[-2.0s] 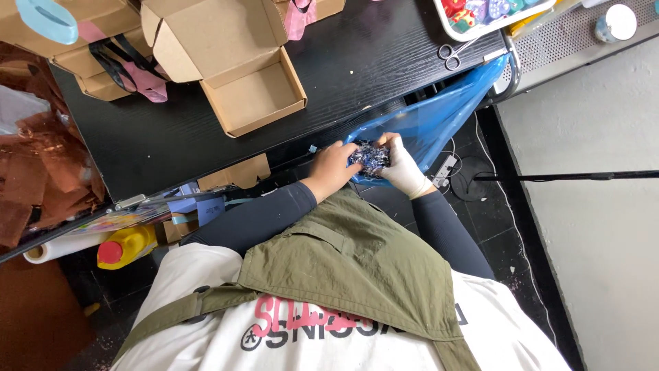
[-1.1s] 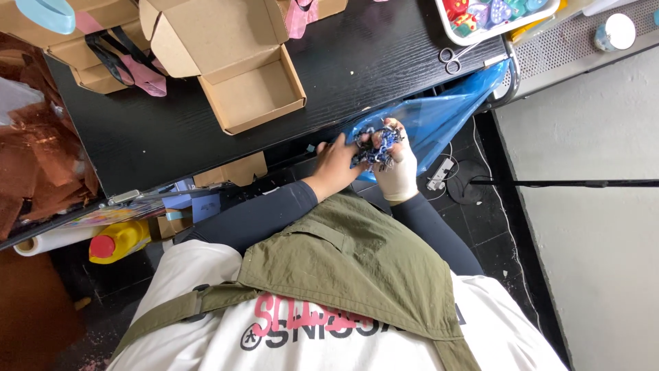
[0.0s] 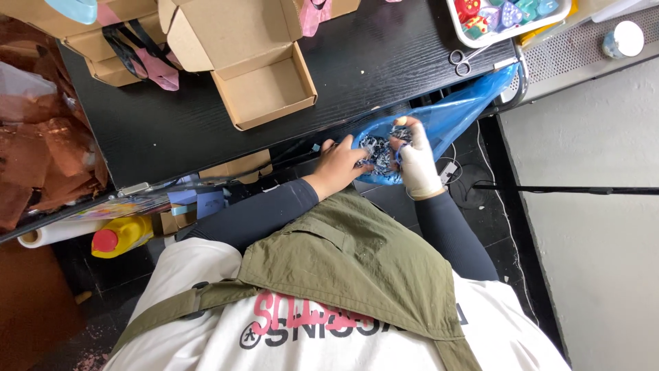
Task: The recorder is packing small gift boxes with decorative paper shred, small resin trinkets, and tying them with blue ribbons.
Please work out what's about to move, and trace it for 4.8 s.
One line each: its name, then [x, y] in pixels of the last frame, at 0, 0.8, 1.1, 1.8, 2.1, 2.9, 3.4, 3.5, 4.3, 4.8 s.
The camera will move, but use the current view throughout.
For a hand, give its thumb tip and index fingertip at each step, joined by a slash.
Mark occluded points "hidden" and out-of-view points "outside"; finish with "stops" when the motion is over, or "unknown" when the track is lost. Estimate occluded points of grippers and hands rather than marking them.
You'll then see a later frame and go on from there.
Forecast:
bunch of blue, black and white paper shred: [395, 142] [402, 146] [438, 127] [416, 138] [359, 141] [314, 147] [314, 145] [314, 145] [314, 141] [281, 126]
blue plastic bag: [443, 121] [444, 120] [420, 125] [455, 109] [438, 129] stops
left hand: [370, 168]/[367, 159] [369, 164]/[365, 159] [367, 168]/[365, 161] [372, 161]/[376, 146] [339, 119]/[382, 138] [311, 133]/[310, 115] [290, 137]/[328, 124] [307, 151]/[334, 134] [291, 117]/[328, 100] [236, 89]/[285, 42]
right hand: [393, 138]/[398, 122] [392, 141]/[400, 122] [432, 119]/[445, 100] [436, 126]/[413, 101] [353, 146]/[353, 109] [341, 148]/[368, 142] [289, 187]/[263, 178] [288, 157]/[264, 151] [296, 120]/[296, 120] [289, 191]/[303, 118]

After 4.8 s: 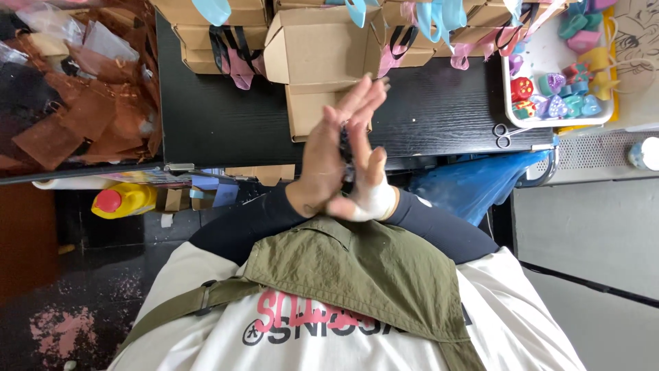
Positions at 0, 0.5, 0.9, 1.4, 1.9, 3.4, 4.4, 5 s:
bunch of blue, black and white paper shred: [347, 153] [341, 151] [345, 125] [344, 125] [341, 133] [337, 135] [342, 128] [354, 125]
open cardboard gift box: [324, 82] [324, 82] [324, 82] [324, 82] [326, 113] [334, 105] [341, 100] [350, 93]
left hand: [316, 112]/[365, 81] [332, 144]/[341, 86] [337, 116]/[349, 107] [358, 151]/[372, 86] [333, 195]/[332, 154] [331, 187]/[309, 155] [331, 169]/[317, 147] [337, 157]/[322, 131]
right hand: [336, 211]/[378, 153] [347, 196]/[350, 132] [377, 162]/[401, 87] [361, 182]/[373, 138] [362, 213]/[344, 147] [347, 194]/[336, 111] [374, 187]/[361, 125] [463, 116]/[472, 106]

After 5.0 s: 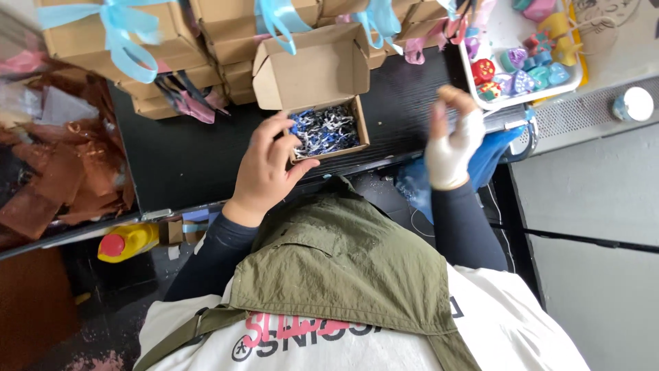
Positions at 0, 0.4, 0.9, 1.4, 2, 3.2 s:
left hand: [318, 164]/[298, 142] [302, 153]/[279, 120] [300, 153]/[278, 120] [297, 150]/[277, 118] [297, 148]/[276, 115] [300, 151]/[280, 120]
right hand: [436, 104]/[443, 94] [538, 25]/[545, 7] [518, 23]/[539, 19] [527, 40]/[552, 9] [370, 137]/[413, 99] [505, 46]/[537, 9]

